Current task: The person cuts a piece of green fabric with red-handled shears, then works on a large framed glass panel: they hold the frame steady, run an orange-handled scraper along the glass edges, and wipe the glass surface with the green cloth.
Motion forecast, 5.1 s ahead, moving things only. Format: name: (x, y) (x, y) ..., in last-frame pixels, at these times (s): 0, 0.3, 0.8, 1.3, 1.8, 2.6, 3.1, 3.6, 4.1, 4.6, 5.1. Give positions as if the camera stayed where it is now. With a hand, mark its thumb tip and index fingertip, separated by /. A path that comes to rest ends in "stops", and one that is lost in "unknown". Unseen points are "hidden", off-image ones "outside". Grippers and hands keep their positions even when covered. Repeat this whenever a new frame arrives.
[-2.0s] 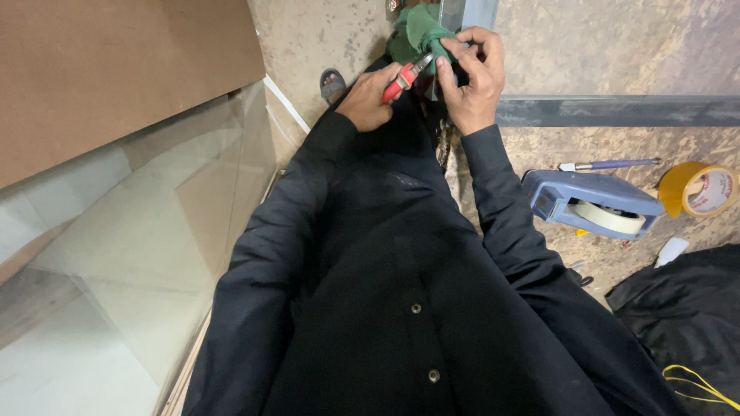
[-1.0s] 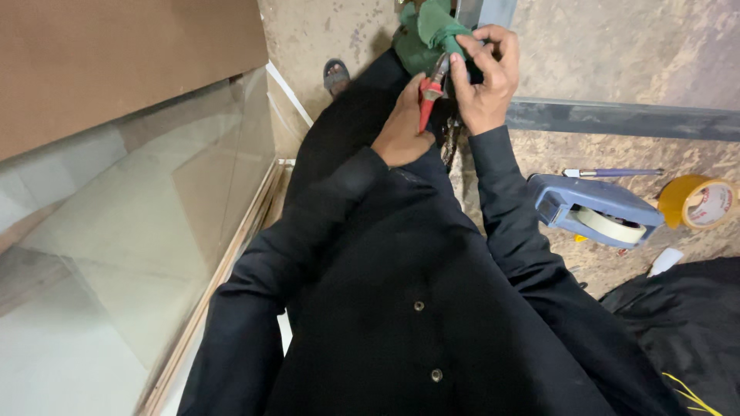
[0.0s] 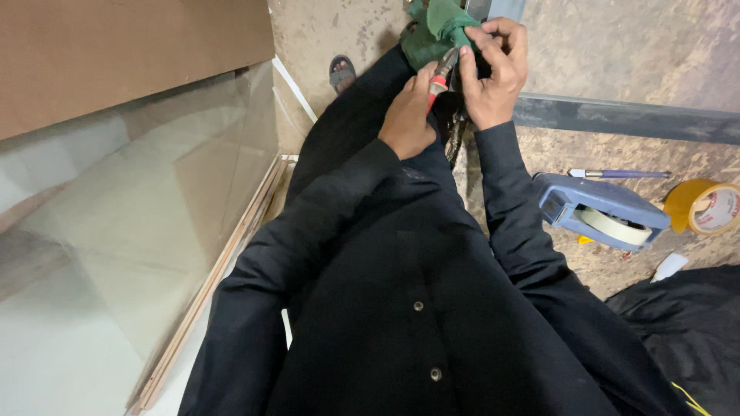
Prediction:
red-handled pliers: (438, 83) (436, 85) (416, 80) (390, 121) (415, 89) (436, 88) stops
left hand: (429, 117)/(436, 61) (423, 126)/(434, 56) (413, 111)/(403, 96) (393, 146)/(397, 129) (398, 142)/(417, 102) (420, 145)/(432, 99) (430, 129)/(429, 102) (431, 133)/(432, 98) (428, 123)/(426, 99) (425, 134)/(430, 89) (425, 123)/(427, 96)

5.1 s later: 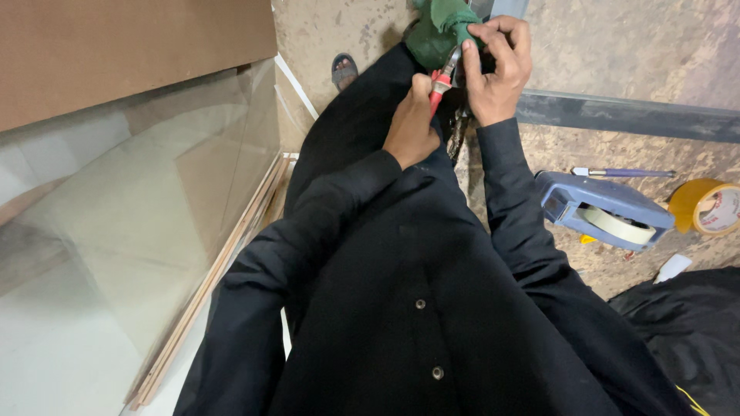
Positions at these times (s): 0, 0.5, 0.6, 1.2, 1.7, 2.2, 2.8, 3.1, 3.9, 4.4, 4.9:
green cloth: (439, 29) (440, 28) (441, 27) (403, 67) (434, 23) (446, 24) stops
red-handled pliers: (441, 82) (439, 84) (437, 86) (381, 101) (422, 78) (430, 74) stops
left hand: (428, 119)/(431, 92) (432, 122)/(434, 91) (430, 127)/(437, 91) (384, 131)/(385, 103) (402, 118)/(411, 82) (409, 118)/(417, 80) (412, 117)/(423, 77) (414, 117)/(422, 82) (416, 107)/(423, 83) stops
right hand: (469, 41)/(474, 30) (470, 42)/(477, 28) (467, 43)/(475, 33) (439, 89)/(440, 88) (472, 35)/(482, 28) (476, 38)/(485, 37) (462, 50)/(472, 35) stops

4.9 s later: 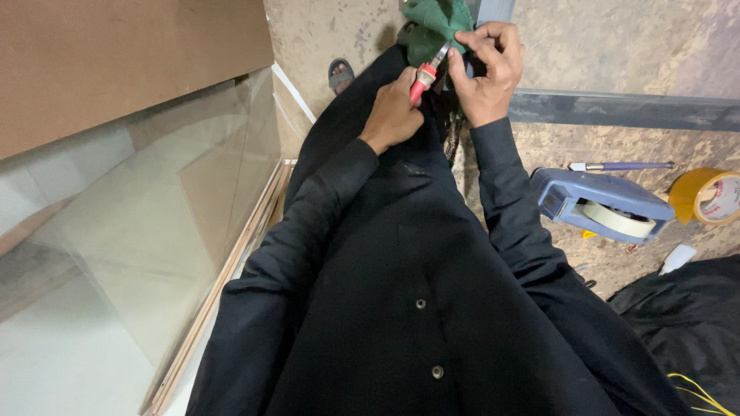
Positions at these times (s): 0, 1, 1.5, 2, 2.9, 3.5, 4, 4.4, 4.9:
green cloth: (435, 25) (421, 26) (364, 66) outside outside outside outside outside outside
red-handled pliers: (425, 76) (400, 95) (361, 113) (332, 68) (422, 36) (426, 38) (425, 38) (422, 38) (412, 41)
left hand: (413, 107)/(421, 84) (395, 120)/(403, 95) (349, 144)/(350, 115) (329, 112)/(341, 82) (404, 81)/(423, 53) (401, 78)/(417, 55) (405, 72)/(410, 30) (405, 64)/(414, 45) (396, 73)/(412, 37)
right hand: (452, 52)/(461, 38) (415, 75)/(409, 68) (389, 85)/(384, 81) outside outside outside outside outside (440, 14)/(438, 8)

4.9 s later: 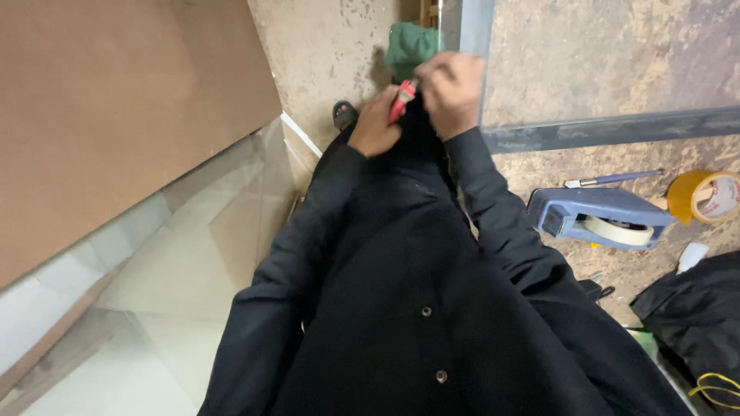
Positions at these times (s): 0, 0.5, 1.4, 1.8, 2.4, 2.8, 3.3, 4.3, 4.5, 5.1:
green cloth: (410, 49) (333, 90) (444, 16) (416, 24) (430, 19) (425, 18) (432, 17) (427, 21) (420, 21) (366, 64)
red-handled pliers: (405, 95) (336, 139) (408, 72) (409, 73) (406, 74) (406, 73) (407, 72) (407, 79) (403, 82) (342, 109)
left hand: (393, 122)/(404, 92) (330, 169)/(340, 147) (386, 106)/(407, 84) (389, 101)/(401, 85) (393, 95)/(403, 76) (394, 92)/(410, 74) (392, 92)/(407, 76) (404, 104)/(422, 79) (398, 111)/(420, 84) (332, 137)/(344, 103)
right hand: (425, 75)/(423, 72) (359, 98)/(354, 92) (457, 36)/(462, 34) (455, 40)/(460, 37) (455, 41)/(460, 37) (454, 41)/(460, 36) (455, 39)/(458, 34) (454, 39)/(459, 35) (437, 51)/(438, 46) (394, 80)/(396, 77)

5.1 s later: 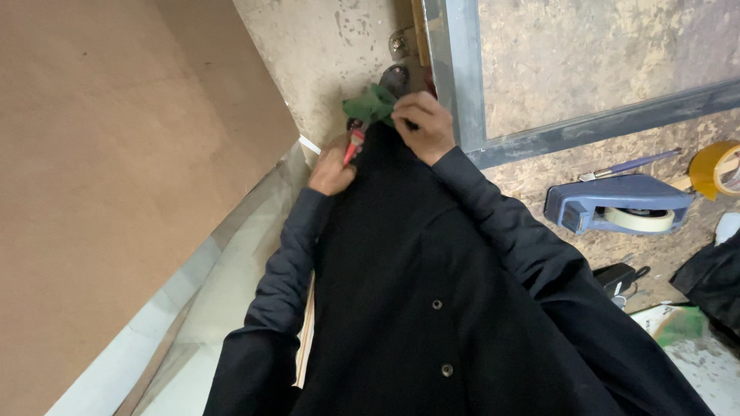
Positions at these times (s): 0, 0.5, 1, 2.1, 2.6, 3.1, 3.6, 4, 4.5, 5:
green cloth: (370, 105) (422, 48) (411, 67) (413, 60) (421, 56) (419, 56) (411, 57) (358, 111) (359, 25) (420, 70)
red-handled pliers: (355, 140) (398, 103) (413, 107) (408, 100) (405, 99) (404, 98) (397, 110) (350, 146) (345, 114) (368, 108)
left hand: (349, 166)/(356, 134) (385, 135)/(395, 119) (399, 139)/(407, 111) (394, 123)/(398, 102) (396, 116)/(405, 99) (395, 115)/(405, 105) (391, 135)/(400, 103) (347, 171)/(355, 149) (344, 142)/(350, 114) (363, 128)/(361, 111)
right hand: (398, 114)/(399, 113) (448, 65)/(453, 64) (447, 70)/(453, 69) (446, 70)/(452, 69) (445, 69)/(453, 69) (445, 70)/(452, 70) (420, 93)/(422, 93) (375, 106)/(377, 103) (383, 51)/(391, 47) (444, 53)/(450, 54)

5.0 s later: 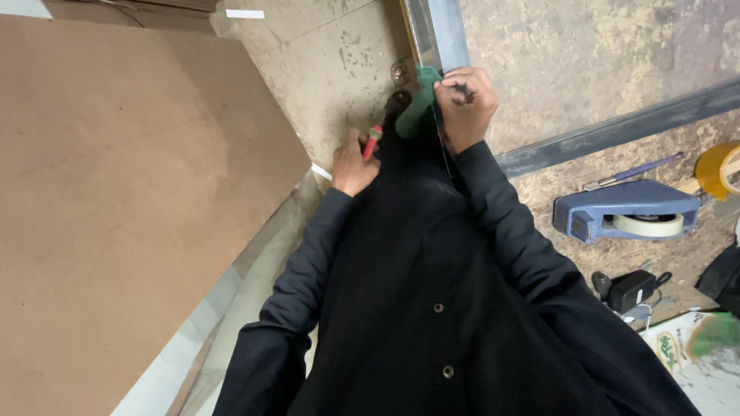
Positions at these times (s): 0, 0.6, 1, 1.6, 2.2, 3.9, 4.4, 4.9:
green cloth: (419, 101) (402, 77) (412, 75) (403, 77) (402, 72) outside outside outside
red-handled pliers: (373, 136) (402, 121) (405, 117) (403, 113) (392, 115) (446, 214) (545, 253) (673, 271)
left hand: (370, 155)/(367, 140) (392, 154)/(403, 131) (394, 147)/(402, 130) (385, 138)/(399, 123) (377, 138)/(387, 124) (421, 231)/(442, 224) (494, 294)/(520, 280) (363, 176)/(369, 155)
right hand: (439, 84)/(445, 84) (429, 69)/(436, 69) (428, 67)/(436, 65) (430, 66)/(439, 62) (422, 78)/(428, 79) outside (573, 255)/(567, 241) (610, 229)/(659, 240)

